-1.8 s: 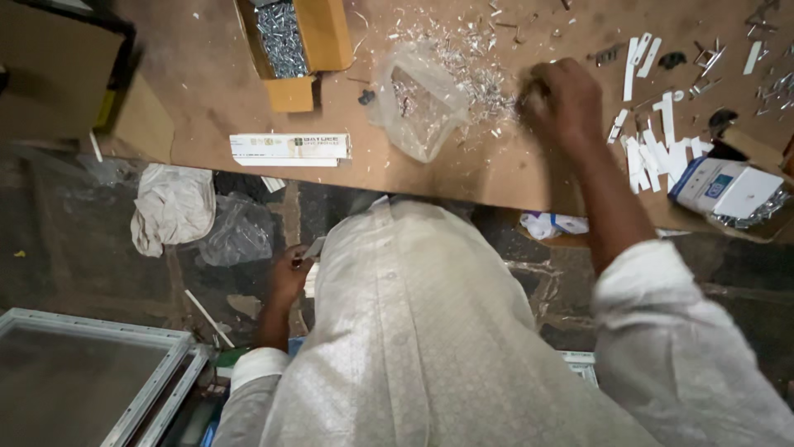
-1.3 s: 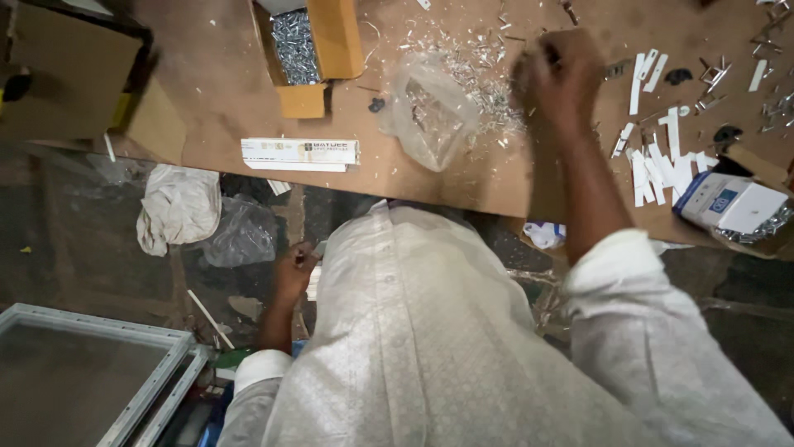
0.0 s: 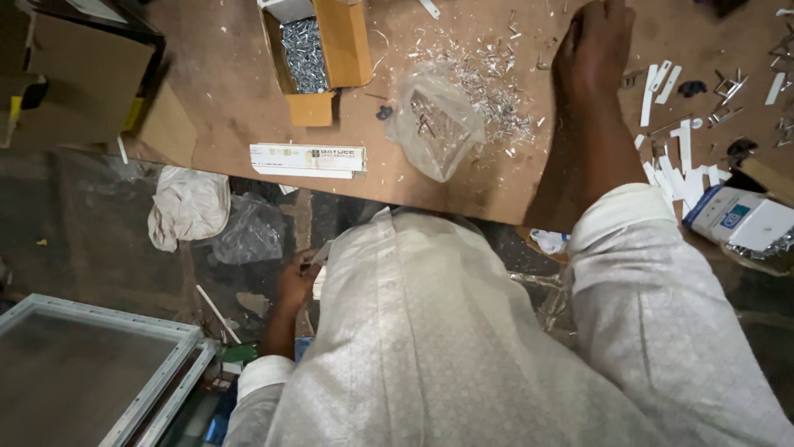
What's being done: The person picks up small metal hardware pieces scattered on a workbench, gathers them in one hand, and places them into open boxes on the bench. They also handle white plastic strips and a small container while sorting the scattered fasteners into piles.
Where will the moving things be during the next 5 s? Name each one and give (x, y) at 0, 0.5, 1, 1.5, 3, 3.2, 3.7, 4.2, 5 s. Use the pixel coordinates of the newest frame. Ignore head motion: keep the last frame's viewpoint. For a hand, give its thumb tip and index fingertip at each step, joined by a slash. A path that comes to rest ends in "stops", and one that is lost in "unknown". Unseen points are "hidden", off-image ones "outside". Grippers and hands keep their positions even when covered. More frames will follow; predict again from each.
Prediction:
left hand: (321, 261)/(315, 247) (324, 270)/(317, 260) (323, 268)/(315, 256) (319, 228)/(314, 216) (491, 47)/(494, 43) (519, 75)/(526, 66) (494, 53)/(496, 53) (479, 65)/(481, 66) (482, 57)/(478, 59)
right hand: (580, 29)/(576, 27) (457, 139)/(462, 133) (559, 45)/(557, 48) (568, 38)/(568, 44) (551, 42)/(549, 52) (571, 80)/(552, 72) (530, 65)/(534, 69) (506, 89)/(511, 85) (566, 80)/(566, 89)

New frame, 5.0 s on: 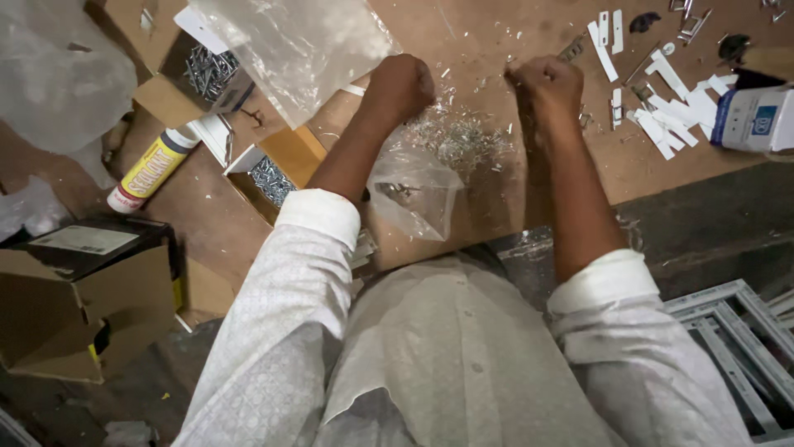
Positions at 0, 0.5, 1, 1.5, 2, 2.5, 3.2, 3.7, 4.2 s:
small bunch of silver screws: hidden hidden (492, 137) (542, 226) (534, 246) (534, 238) (529, 180) hidden hidden
left hand: (428, 88)/(426, 91) (431, 92)/(417, 94) (483, 61)/(492, 56) (554, 39)/(558, 34) (538, 42)/(548, 38) (530, 36)/(526, 44) (288, 192)/(283, 198) (438, 240)/(452, 218) (384, 167)/(383, 153)
right hand: (517, 66)/(521, 73) (470, 116)/(474, 109) (498, 103)/(493, 121) (554, 196)/(548, 208) (544, 225)/(532, 233) (542, 216)/(530, 221) (531, 170)/(520, 171) (462, 294)/(445, 269) (521, 207)/(513, 221)

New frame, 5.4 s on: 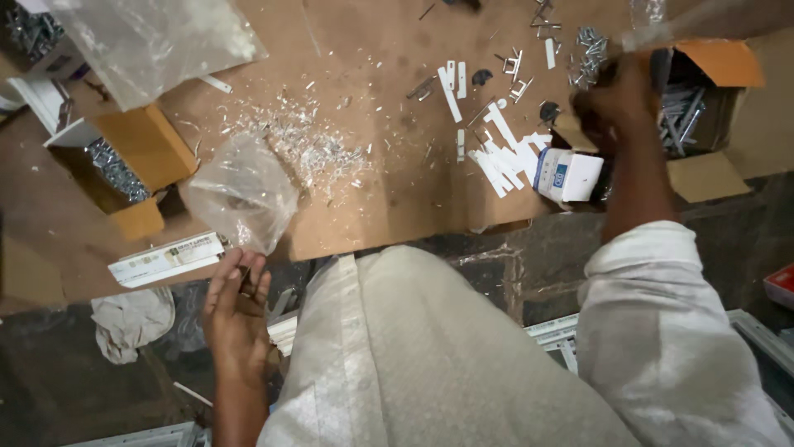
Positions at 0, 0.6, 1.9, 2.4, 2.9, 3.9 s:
handful of silver screws: (589, 56) hidden (417, 154) (346, 189) (341, 187) (360, 187)
left hand: (235, 272)/(237, 253) (229, 279)/(229, 262) (401, 126)/(420, 125) (330, 166)/(346, 168) (324, 166)/(341, 168) (347, 164)/(364, 169)
right hand: (577, 97)/(601, 75) (573, 50)/(579, 46) (469, 136)/(466, 131) (577, 59)/(593, 34) unknown

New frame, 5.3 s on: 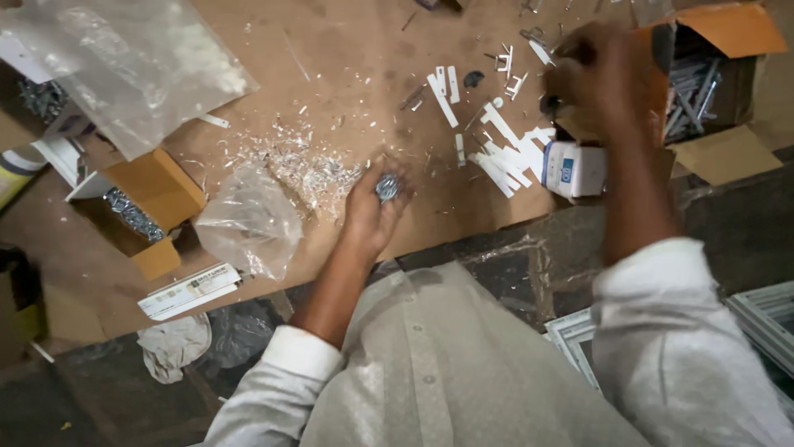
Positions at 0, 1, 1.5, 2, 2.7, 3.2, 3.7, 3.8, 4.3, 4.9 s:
handful of silver screws: (387, 187) (349, 210) (351, 211) (375, 196) (383, 189) (350, 210) (347, 210) (348, 210) (342, 214) (340, 217)
left hand: (379, 165)/(390, 168) (338, 186)/(350, 192) (340, 187)/(354, 193) (367, 171)/(381, 177) (375, 166)/(385, 172) (338, 186)/(352, 191) (336, 186)/(350, 191) (336, 185)/(350, 191) (331, 189)/(343, 191) (329, 194)/(341, 186)
right hand: (553, 65)/(562, 43) (549, 48)/(543, 25) (546, 57)/(548, 41) (556, 41)/(557, 44) (553, 52)/(554, 41) (567, 28)/(569, 13) (546, 31)/(548, 18) (548, 32)/(550, 20) (552, 35)/(552, 25) (571, 20)/(577, 29)

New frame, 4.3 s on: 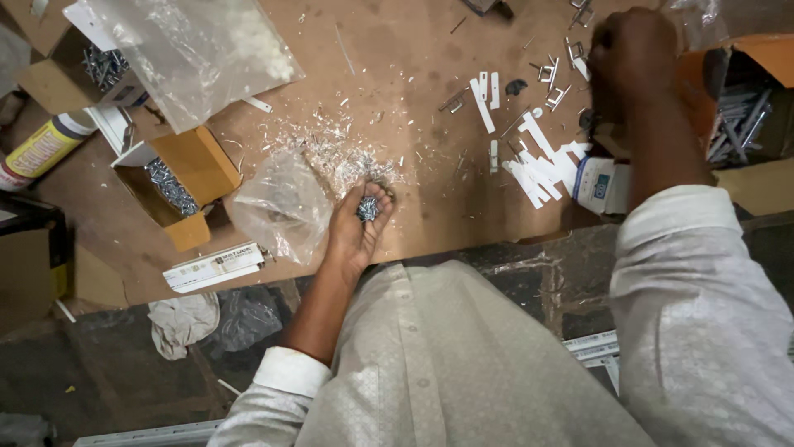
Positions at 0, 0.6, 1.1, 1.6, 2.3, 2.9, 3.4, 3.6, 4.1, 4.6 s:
handful of silver screws: (367, 209) (365, 211) (361, 214) (357, 223) (354, 232) stops
left hand: (359, 183)/(371, 186) (357, 187)/(369, 181) (350, 189)/(365, 195) (345, 200)/(361, 204) (341, 209)/(356, 212) stops
right hand: (596, 52)/(597, 43) (617, 39)/(622, 49) (596, 54)/(599, 50) (583, 91)/(588, 86) (581, 101)/(595, 101) (586, 99)/(584, 102) (608, 69)/(600, 82) (561, 97)/(565, 95) (557, 91)/(560, 85) (605, 92)/(612, 93)

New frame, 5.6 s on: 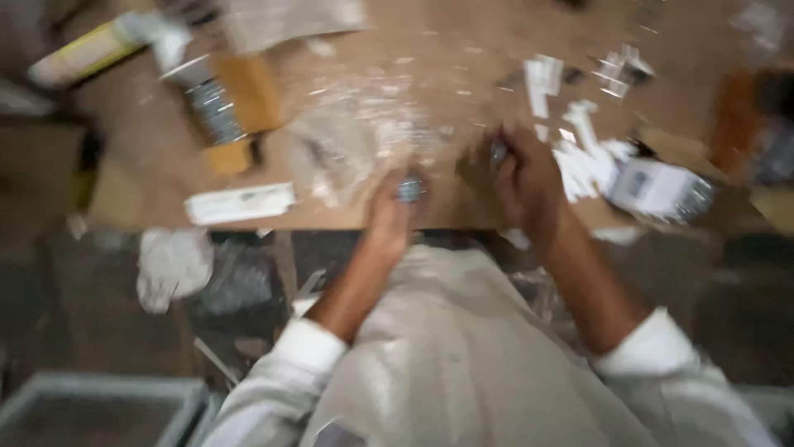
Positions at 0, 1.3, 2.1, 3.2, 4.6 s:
left hand: (401, 167)/(417, 168) (200, 99)/(201, 81) (236, 229)/(242, 222) (277, 251)/(277, 241) (309, 247)/(312, 238)
right hand: (519, 141)/(498, 142) (522, 184)/(529, 176) (624, 126)/(627, 111) (496, 117)/(491, 125) outside

